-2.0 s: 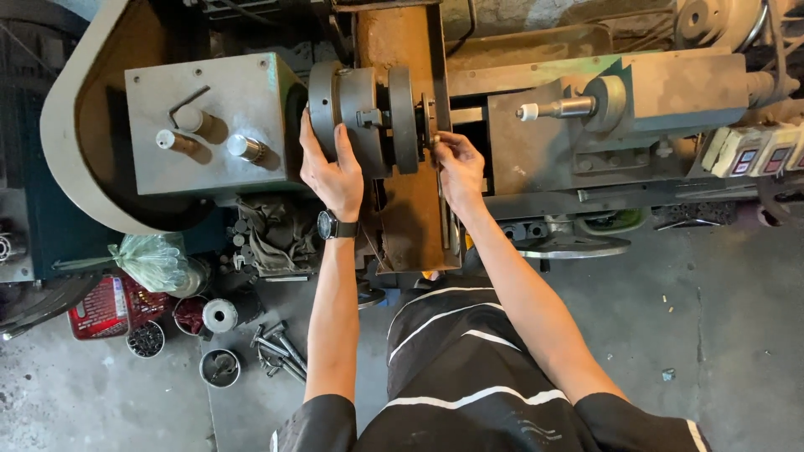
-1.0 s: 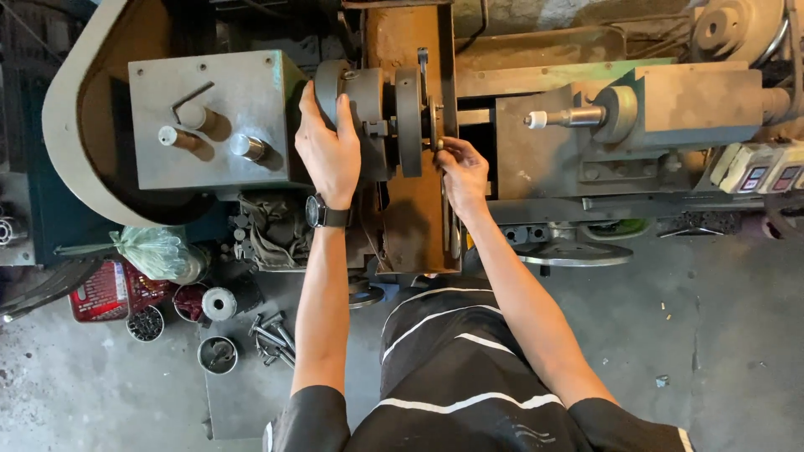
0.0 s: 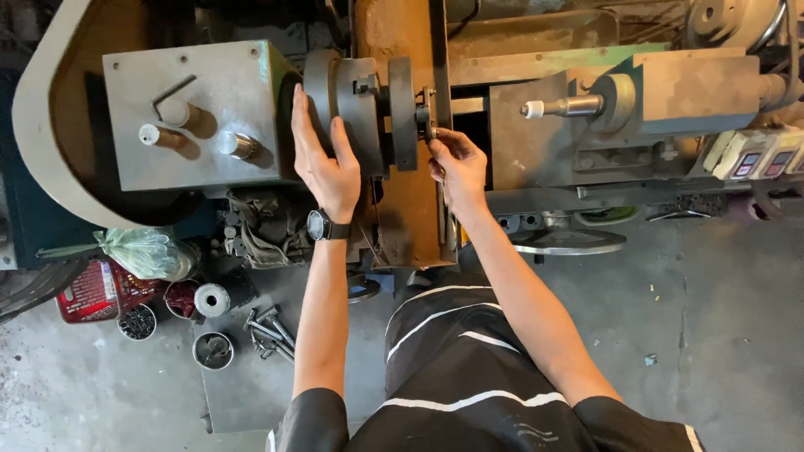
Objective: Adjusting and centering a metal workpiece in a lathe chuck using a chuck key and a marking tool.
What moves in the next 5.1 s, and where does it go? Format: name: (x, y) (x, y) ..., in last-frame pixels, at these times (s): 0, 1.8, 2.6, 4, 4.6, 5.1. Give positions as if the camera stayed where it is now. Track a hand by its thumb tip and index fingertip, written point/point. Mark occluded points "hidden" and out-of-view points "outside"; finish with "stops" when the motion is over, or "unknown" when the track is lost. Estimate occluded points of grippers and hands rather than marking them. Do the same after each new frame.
round steel lathe chuck: (359, 116) (336, 125) (336, 125) (356, 121) stops
small silver wrench: (433, 136) (429, 214) stops
small steel handwheel: (358, 290) (338, 296) (338, 298) (390, 303) stops
large steel handwheel: (567, 242) (561, 253) (558, 265) (582, 241) (573, 252) (573, 252)
grinding spindle carriage with motor: (691, 92) (625, 128) (544, 160) (564, 96) (570, 104) (570, 104)
left hand: (331, 119)/(295, 94) (366, 309)/(363, 303) (334, 320)/(327, 320) (339, 37)/(313, 49) (346, 227)/(335, 209) (352, 231)/(335, 222)
right hand: (432, 140)/(435, 135) (554, 269)/(548, 259) (592, 274)/(599, 276) (598, 274)/(595, 258) (531, 286)/(527, 264) (437, 196)/(435, 187)

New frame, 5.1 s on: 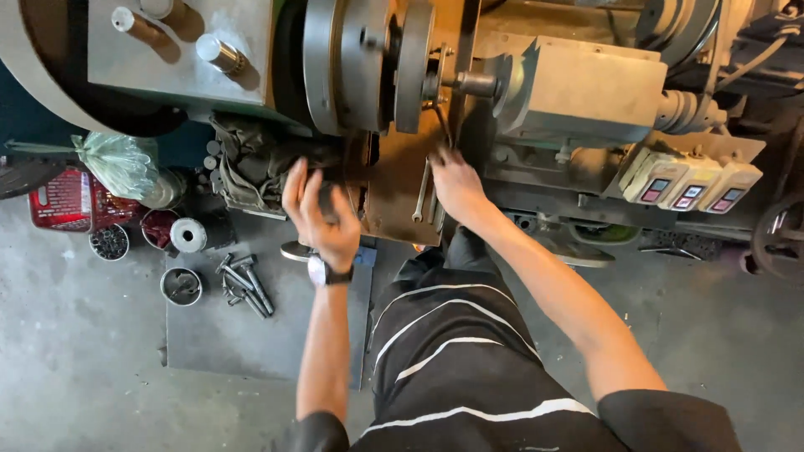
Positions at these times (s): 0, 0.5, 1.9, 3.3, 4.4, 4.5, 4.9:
dark metal rod tool: (435, 203) (435, 203) outside outside outside stops
left hand: (331, 185)/(314, 170) outside outside (331, 185)/(321, 159) outside (341, 45)/(310, 11) (345, 61)/(321, 25)
right hand: (432, 173)/(432, 164) (433, 187)/(433, 168) outside outside/(619, 5) outside/(623, 6) outside/(623, 11) (617, 3)/(616, 6)

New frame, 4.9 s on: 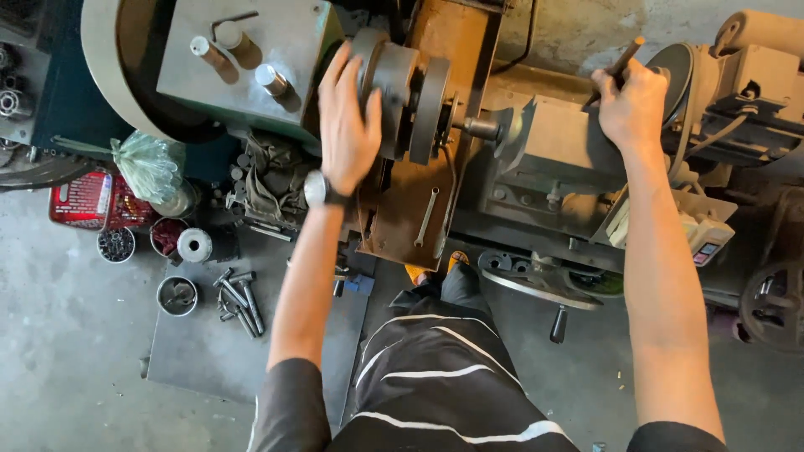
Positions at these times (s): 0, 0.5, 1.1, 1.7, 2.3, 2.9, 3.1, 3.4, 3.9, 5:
dark metal rod tool: (617, 68) (475, 29) (574, 36) (653, 63) (653, 65) (480, 19) (475, 16) (503, 20) (637, 63) (472, 26)
left hand: (373, 92)/(357, 62) (386, 32)/(357, 40) (376, 53)/(351, 42) (380, 73)/(373, 51) (359, 154)/(332, 131) (388, 33)/(360, 43) (389, 31)/(359, 41) (384, 35)/(358, 39) (359, 174)/(342, 155) (386, 35)/(358, 41)
right hand: (603, 71)/(602, 73) (482, 1)/(478, 4) (583, 3)/(578, 5) (645, 61)/(636, 67) (636, 59)/(634, 77) (475, 7)/(473, 18) (463, 15)/(469, 32) outside (624, 63)/(623, 71) (467, 10)/(468, 27)

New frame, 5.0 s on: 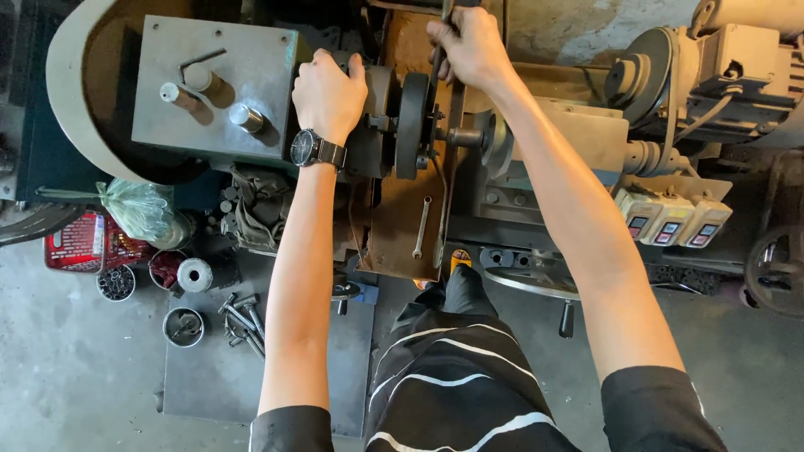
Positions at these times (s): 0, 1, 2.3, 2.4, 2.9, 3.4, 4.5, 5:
dark metal rod tool: (441, 40) (621, 51) (626, 44) (606, 32) (463, 40) (621, 72) (628, 72) (637, 72)
left hand: (356, 57)/(328, 66) (359, 55)/(341, 48) (344, 103)/(313, 76) (349, 82)/(317, 57) (361, 53)/(332, 66) (352, 182)/(326, 166) (355, 205)/(336, 192) (352, 93)/(327, 75)
right hand: (433, 25)/(436, 41) (614, 52)/(605, 57) (629, 29)/(616, 35) (608, 20)/(593, 25) (469, 22)/(463, 32) (607, 60)/(620, 90) (620, 55)/(642, 89) (628, 56)/(623, 78)

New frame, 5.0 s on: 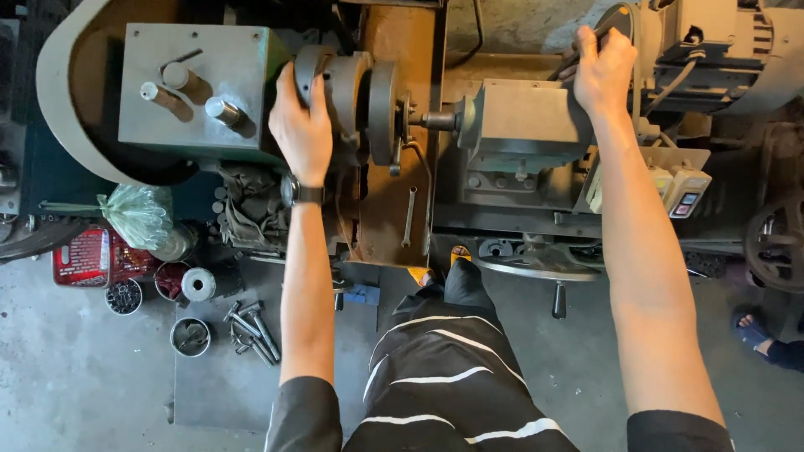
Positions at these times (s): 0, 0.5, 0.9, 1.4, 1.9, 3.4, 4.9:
small silver wrench: (410, 216) (410, 216) (410, 216) (408, 227) (415, 183) (423, 154) (417, 156)
dark metal rod tool: (592, 43) (601, 28) (421, 237) stops
left hand: (316, 80)/(292, 64) (327, 183)/(302, 169) (334, 49)/(307, 26) (322, 52)/(296, 46) (319, 52)/(296, 48) (313, 125)/(278, 103) (315, 82)/(289, 59)
right hand: (582, 29)/(581, 51) (617, 39)/(602, 30) (432, 231)/(412, 223) (415, 197)/(414, 197) (423, 158)/(426, 151) (420, 143)/(422, 139) (417, 142)/(414, 143)

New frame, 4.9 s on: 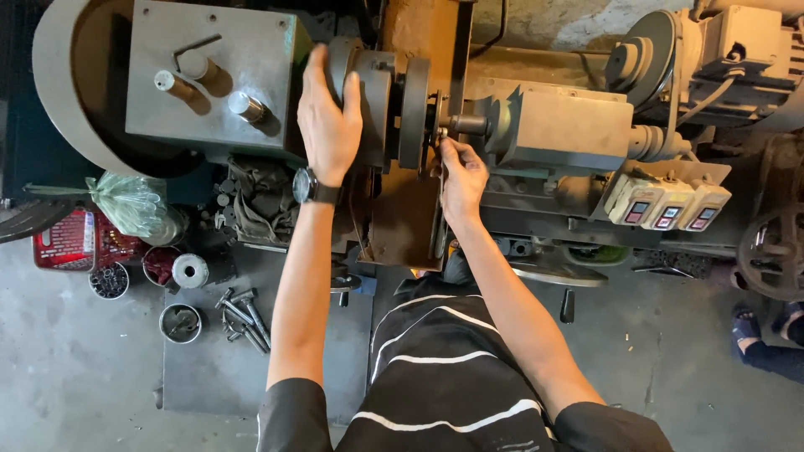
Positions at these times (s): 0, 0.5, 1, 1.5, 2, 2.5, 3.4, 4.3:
round steel lathe chuck: (374, 108) (375, 108) (375, 107) (381, 110) (386, 131) hidden hidden hidden
small silver wrench: (442, 157) (439, 146) (431, 192) (428, 218) stops
left hand: (351, 79)/(323, 52) (347, 89)/(317, 67) (349, 89)/(318, 67) (351, 87)/(323, 66) (354, 149)/(327, 129) (472, 435)/(468, 435) (425, 421)/(425, 418) (410, 412)/(411, 410)
right hand: (448, 144)/(444, 145) (440, 147)/(439, 147) (436, 170)/(440, 164) (457, 248)/(457, 239) (497, 321)/(495, 316) outside outside (551, 346)/(555, 340)

